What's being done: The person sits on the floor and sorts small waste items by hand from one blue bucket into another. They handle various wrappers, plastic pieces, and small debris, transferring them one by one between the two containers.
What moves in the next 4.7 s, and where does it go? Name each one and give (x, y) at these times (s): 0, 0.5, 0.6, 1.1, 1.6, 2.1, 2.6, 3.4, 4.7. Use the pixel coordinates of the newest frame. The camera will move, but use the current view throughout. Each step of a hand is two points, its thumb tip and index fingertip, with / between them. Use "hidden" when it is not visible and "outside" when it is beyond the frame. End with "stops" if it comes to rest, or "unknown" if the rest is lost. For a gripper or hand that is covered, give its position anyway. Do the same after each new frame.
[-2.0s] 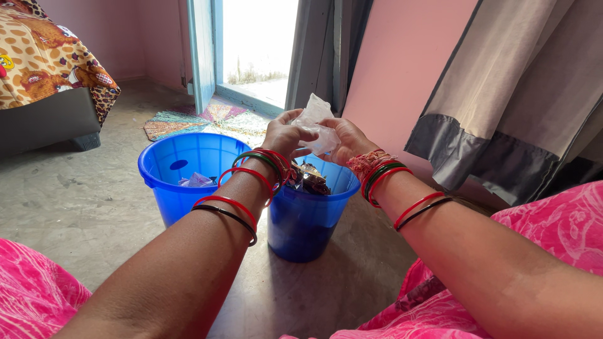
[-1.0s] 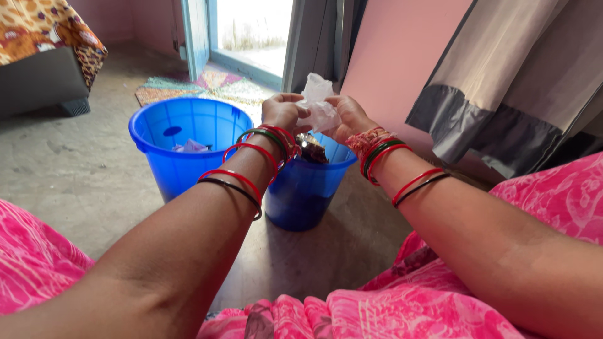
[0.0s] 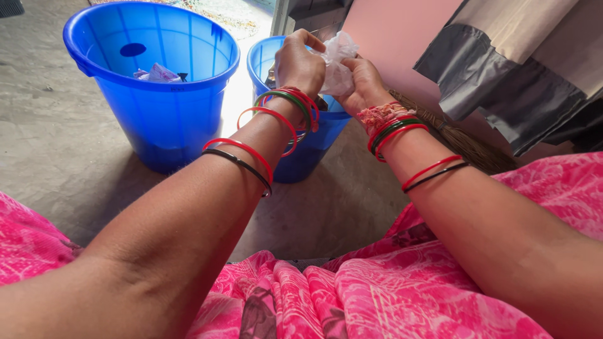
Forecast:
crumpled white plastic bag: (337, 64) (341, 76) (343, 76) (342, 71) (329, 56) (320, 54) (311, 55) (261, 32) (177, 83)
left hand: (313, 61)/(319, 49) (316, 70)/(323, 57) (318, 68)/(324, 56) (314, 66)/(321, 53) (302, 53)/(309, 40) (292, 54)/(301, 38) (282, 49)/(291, 38) (228, 27)/(230, 18) (212, 62)/(168, 35)
right hand: (343, 60)/(337, 46) (343, 70)/(336, 59) (345, 71)/(339, 58) (342, 66)/(334, 60) (334, 54)/(322, 55) (326, 51)/(313, 51) (321, 52)/(312, 54) (285, 40)/(279, 41) (238, 65)/(243, 45)

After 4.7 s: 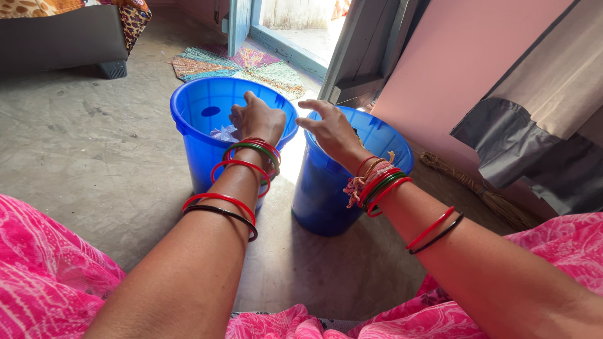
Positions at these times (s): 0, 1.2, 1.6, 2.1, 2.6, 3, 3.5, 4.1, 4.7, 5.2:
brown printed foil wrapper: (364, 157) (364, 157) (387, 140) (398, 144) (404, 148) (400, 157) (392, 163) (394, 154) (408, 152) (399, 136)
left hand: (275, 117)/(243, 94) (334, 119)/(331, 98) (343, 134)/(341, 129) (351, 141)/(346, 137) (346, 141)/(347, 141) (340, 131)/(345, 132) (344, 133)/(347, 131) (349, 128)/(342, 129) (346, 141)/(341, 128) (349, 135)/(335, 120)
right hand: (297, 121)/(301, 105) (340, 124)/(356, 95) (353, 135)/(360, 110) (355, 150)/(358, 129) (347, 151)/(350, 134) (349, 158)/(353, 132) (359, 158)/(353, 141) (362, 142)/(364, 135) (384, 131)/(383, 132) (408, 124)/(399, 127)

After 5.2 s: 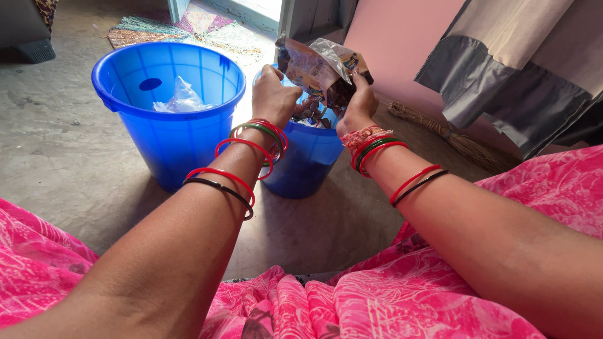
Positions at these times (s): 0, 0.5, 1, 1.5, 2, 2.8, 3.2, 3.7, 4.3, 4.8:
brown printed foil wrapper: (320, 72) (317, 59) (304, 61) (292, 63) (283, 67) (266, 66) (254, 65) (226, 59) (189, 54) (146, 56)
left hand: (297, 90)/(280, 75) (307, 72)/(305, 80) (303, 78)/(301, 77) (286, 78)/(282, 78) (269, 80)/(267, 75) (251, 79)/(245, 70) (235, 78)/(235, 68) (214, 73)/(211, 67) (177, 70)/(178, 76) (166, 75)/(169, 78)
right hand: (359, 71)/(351, 76) (360, 69)/(351, 70) (338, 78)/(334, 75) (329, 81)/(331, 71) (322, 79)/(317, 76) (310, 66)/(304, 76) (303, 60)/(292, 72) (277, 61)/(271, 68) (247, 68)/(250, 62) (226, 82)/(238, 71)

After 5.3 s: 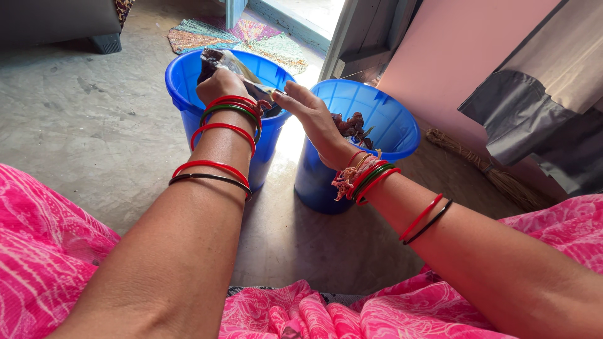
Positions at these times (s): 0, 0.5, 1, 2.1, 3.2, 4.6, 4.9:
brown printed foil wrapper: (237, 80) (241, 79) (235, 76) (233, 93) stops
left hand: (231, 80)/(232, 80) (235, 80)/(237, 79) (245, 76)/(246, 68) (266, 114)/(263, 117) (305, 98)/(296, 89) (346, 121)/(342, 127) (341, 126)/(335, 133)
right hand: (280, 95)/(286, 85) (269, 102)/(280, 81) (268, 116)/(273, 91) (269, 132)/(274, 96) (307, 107)/(314, 79) (357, 128)/(349, 120) (366, 125)/(354, 117)

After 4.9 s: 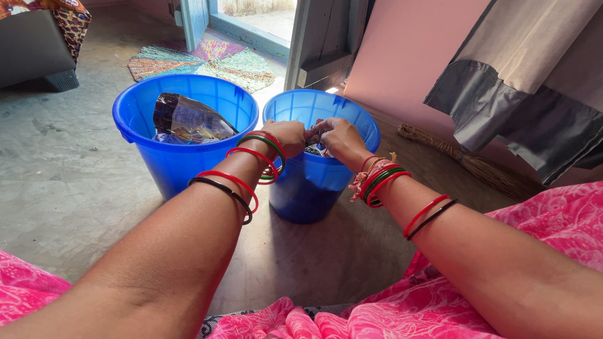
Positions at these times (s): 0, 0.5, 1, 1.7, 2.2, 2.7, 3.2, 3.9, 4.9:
black plastic bag: hidden hidden hidden (317, 135) (310, 110) (320, 113) (321, 115) (323, 111) (324, 117)
left hand: (301, 141)/(297, 149) (297, 146)/(296, 152) (296, 148)/(301, 154) (311, 128)/(306, 129) (289, 112)/(305, 101) (291, 112)/(300, 108) (304, 124)/(298, 117) (309, 125)/(294, 106) (299, 123)/(305, 116)
right hand: (325, 137)/(314, 131) (330, 135)/(320, 127) (330, 133)/(317, 126) (347, 121)/(340, 112) (323, 116)/(328, 125) (341, 108)/(339, 115) (346, 107)/(342, 114) (346, 106)/(344, 111) (358, 109)/(358, 115)

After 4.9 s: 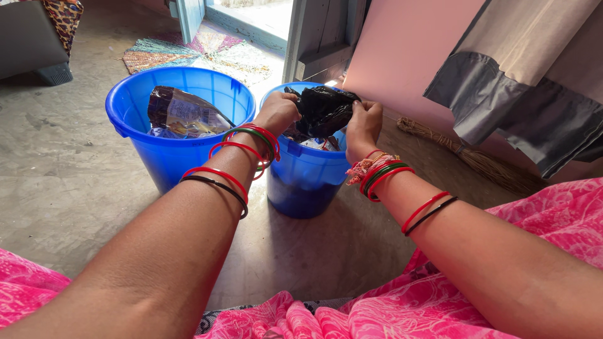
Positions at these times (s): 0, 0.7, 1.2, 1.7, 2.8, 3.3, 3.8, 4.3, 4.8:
black plastic bag: (323, 110) (323, 109) (309, 110) (305, 106) (317, 117) (316, 109) (315, 106) (316, 111) (318, 120)
left hand: (298, 116)/(304, 109) (300, 121)/(307, 100) (319, 123)/(317, 113) (307, 117)/(304, 103) (315, 134)/(305, 121) (313, 115)/(310, 113) (313, 109)/(308, 108) (310, 116)/(302, 109) (310, 125)/(304, 117)
right hand: (357, 101)/(358, 108) (354, 99)/(351, 107) (333, 105)/(330, 103) (325, 103)/(323, 108) (326, 106)/(331, 98) (336, 91)/(330, 97) (340, 98)/(338, 94) (343, 99)/(340, 91) (332, 100)/(331, 88)

